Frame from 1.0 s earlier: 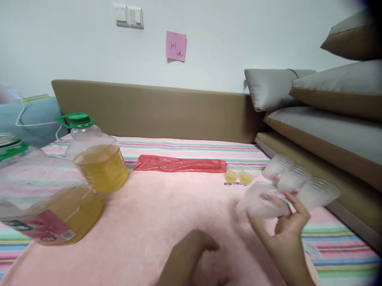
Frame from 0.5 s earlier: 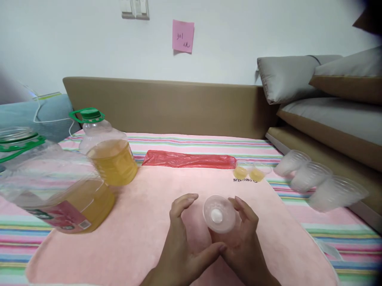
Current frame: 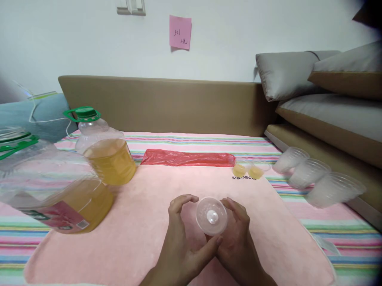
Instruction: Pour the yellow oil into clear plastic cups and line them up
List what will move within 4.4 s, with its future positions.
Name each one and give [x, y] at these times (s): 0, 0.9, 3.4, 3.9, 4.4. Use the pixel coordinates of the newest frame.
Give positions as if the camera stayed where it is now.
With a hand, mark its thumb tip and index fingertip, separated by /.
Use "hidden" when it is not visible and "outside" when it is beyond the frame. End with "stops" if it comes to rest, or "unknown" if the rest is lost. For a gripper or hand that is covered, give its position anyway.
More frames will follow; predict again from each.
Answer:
stack of clear plastic cups: [213, 218] [217, 219] [369, 223] [363, 223] [353, 224]
left hand: [213, 234]/[192, 200] [198, 219]/[170, 194] [199, 221]/[185, 192] [201, 225]/[184, 192] [196, 219]/[183, 192]
right hand: [212, 228]/[229, 201] [214, 223]/[228, 199] [336, 219]/outside unknown

